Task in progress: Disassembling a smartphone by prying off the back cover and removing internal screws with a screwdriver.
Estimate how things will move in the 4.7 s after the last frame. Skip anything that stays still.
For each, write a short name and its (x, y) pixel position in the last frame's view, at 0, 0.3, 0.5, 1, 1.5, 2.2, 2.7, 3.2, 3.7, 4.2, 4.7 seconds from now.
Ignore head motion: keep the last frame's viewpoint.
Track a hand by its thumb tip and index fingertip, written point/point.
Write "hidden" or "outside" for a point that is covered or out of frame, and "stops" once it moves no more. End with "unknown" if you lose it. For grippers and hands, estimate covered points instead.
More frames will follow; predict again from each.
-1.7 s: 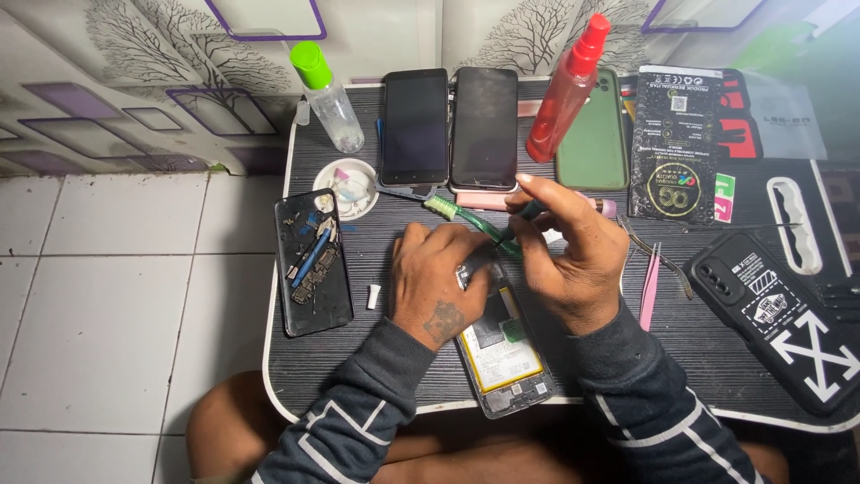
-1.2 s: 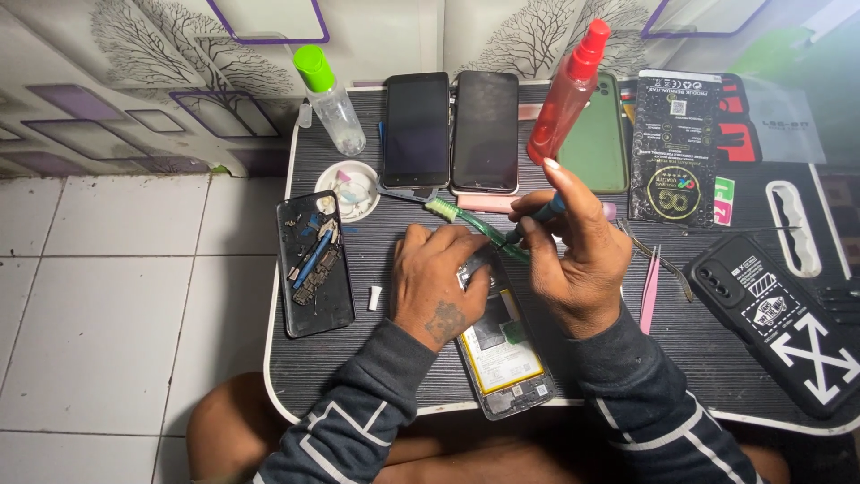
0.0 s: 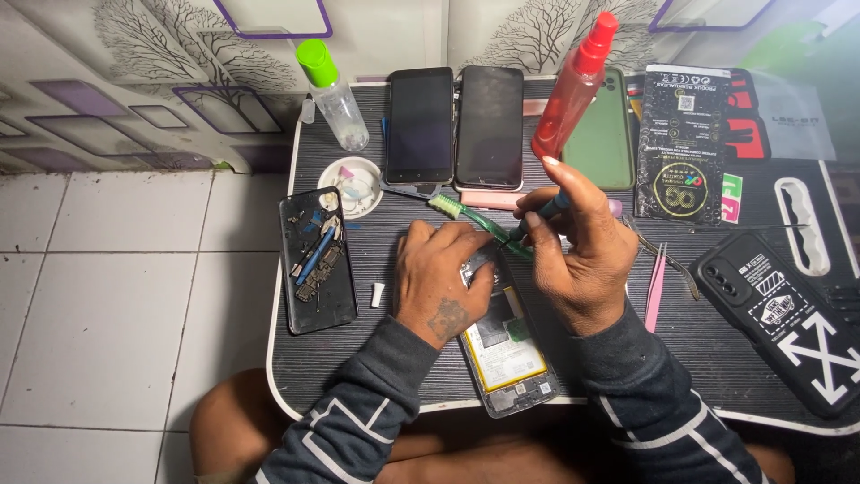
blue precision screwdriver: (544, 212) (543, 212) (536, 211) (537, 210) (538, 212) (537, 214) (547, 211) (551, 208) (559, 203) (564, 201) (567, 200)
right hand: (534, 209)/(550, 164) (533, 211)/(548, 164) (528, 211)/(542, 160) (527, 216)/(544, 160) (531, 220)/(545, 169) (529, 212)/(546, 174) (541, 206)/(566, 155) (553, 198)/(582, 147) (567, 187)/(601, 135) stops

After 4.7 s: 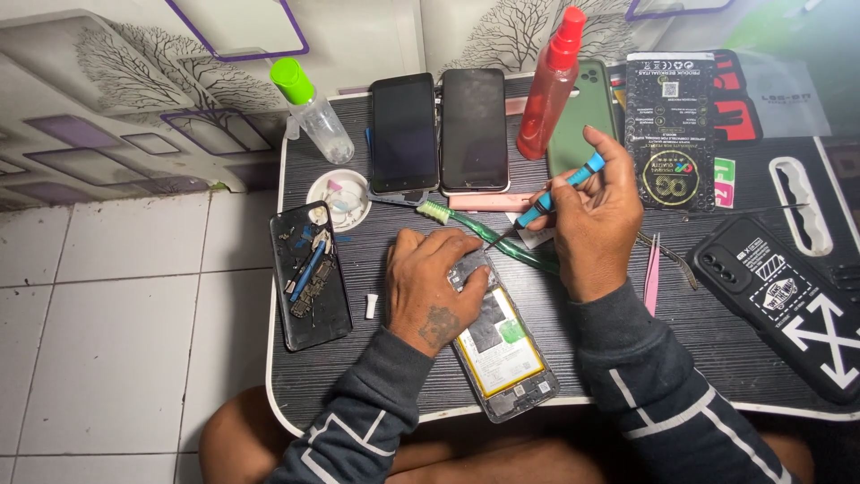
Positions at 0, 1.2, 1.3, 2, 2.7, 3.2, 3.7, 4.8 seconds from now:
blue precision screwdriver: (554, 196) (552, 197) (553, 197) (550, 199) (535, 214) (527, 221) stops
pink tweezers: (652, 277) (652, 277) (652, 277) (652, 277) (652, 277) (652, 277) (648, 302) (508, 260)
right hand: (557, 182)/(588, 132) (558, 182)/(585, 134) (558, 182)/(585, 133) (561, 184)/(584, 141) (564, 184)/(562, 172) (651, 167)/(644, 138) (654, 258)/(657, 224) (518, 264)/(512, 255)

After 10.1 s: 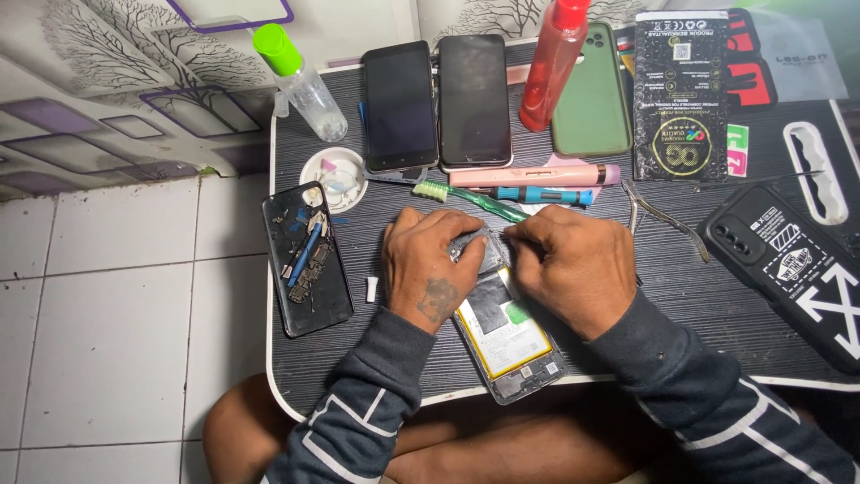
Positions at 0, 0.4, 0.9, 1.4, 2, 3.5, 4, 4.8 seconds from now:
blue precision screwdriver: (533, 195) (533, 195) (533, 195) (533, 195) (533, 195) (533, 195) (533, 198) (524, 213)
pink tweezers: (507, 235) (505, 235) (504, 233) (505, 233) (504, 232) (516, 224) (524, 231) (532, 245)
right hand: (522, 237)/(515, 237) (522, 237)/(512, 236) (520, 236)/(515, 233) (522, 235)/(515, 232) (520, 235)/(512, 231) (521, 227)/(515, 217) (539, 208)/(539, 187) (530, 224)/(504, 183)

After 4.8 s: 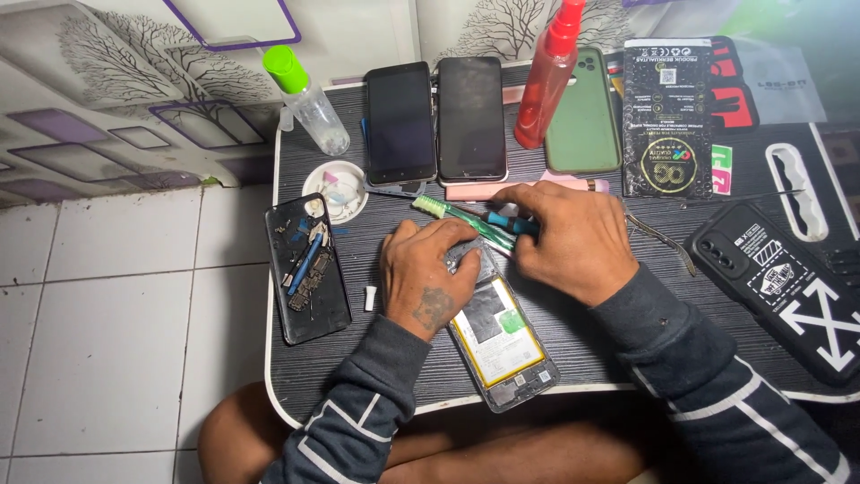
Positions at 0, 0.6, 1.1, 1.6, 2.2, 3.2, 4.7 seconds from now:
blue precision screwdriver: (517, 225) (546, 233) (571, 175) (560, 190) (552, 189) (544, 194) (530, 209)
left hand: (475, 252)/(476, 236) (477, 244)/(454, 188) (472, 234)/(477, 208) (475, 249)/(477, 235) (475, 248)/(478, 234) (476, 248)/(477, 236) (474, 252)/(466, 240)
right hand: (524, 235)/(499, 196) (556, 232)/(551, 223) (580, 166)/(578, 159) (562, 180)/(617, 127) (552, 181)/(592, 132) (543, 190)/(585, 135) (527, 214)/(568, 150)

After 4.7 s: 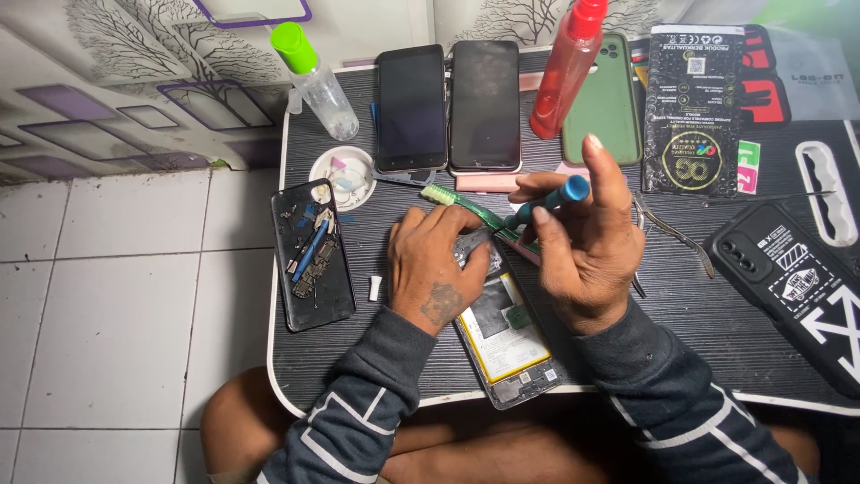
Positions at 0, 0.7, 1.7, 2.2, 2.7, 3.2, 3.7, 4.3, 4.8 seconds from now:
blue precision screwdriver: (546, 204) (544, 206) (544, 192) (538, 197) (548, 197) (549, 197) (559, 189) stops
left hand: (484, 246)/(476, 234) (482, 247)/(472, 236) (459, 236)/(459, 237) (393, 265)/(398, 252) (420, 276)/(418, 265) (453, 244)/(454, 234) (481, 239)/(484, 230) stops
right hand: (542, 209)/(590, 143) (533, 203)/(604, 127) (525, 192)/(597, 72) (529, 191)/(584, 103) (550, 193)/(612, 102) (542, 186)/(576, 122) (557, 177)/(639, 95) (542, 193)/(632, 98) (548, 189)/(630, 98)

